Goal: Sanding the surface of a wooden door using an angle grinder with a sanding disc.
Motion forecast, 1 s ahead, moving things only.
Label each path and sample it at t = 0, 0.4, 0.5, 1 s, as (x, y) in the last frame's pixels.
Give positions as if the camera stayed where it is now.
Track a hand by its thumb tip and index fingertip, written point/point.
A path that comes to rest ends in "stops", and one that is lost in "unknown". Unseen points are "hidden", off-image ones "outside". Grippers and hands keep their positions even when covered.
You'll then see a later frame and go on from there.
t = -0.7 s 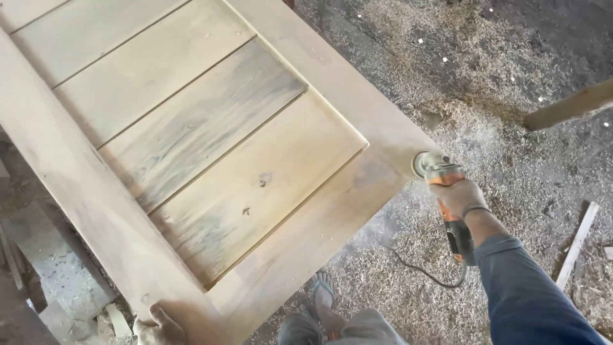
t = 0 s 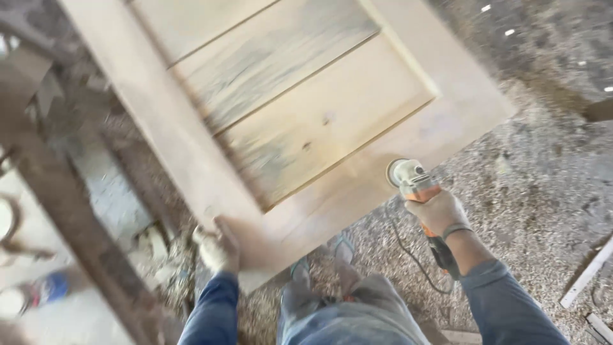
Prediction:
orange and grey angle grinder: (424, 201) (359, 245) (339, 255) (356, 242)
right hand: (407, 207)/(420, 204) (347, 257)/(359, 245) (329, 269)/(342, 254) (345, 261)/(355, 243)

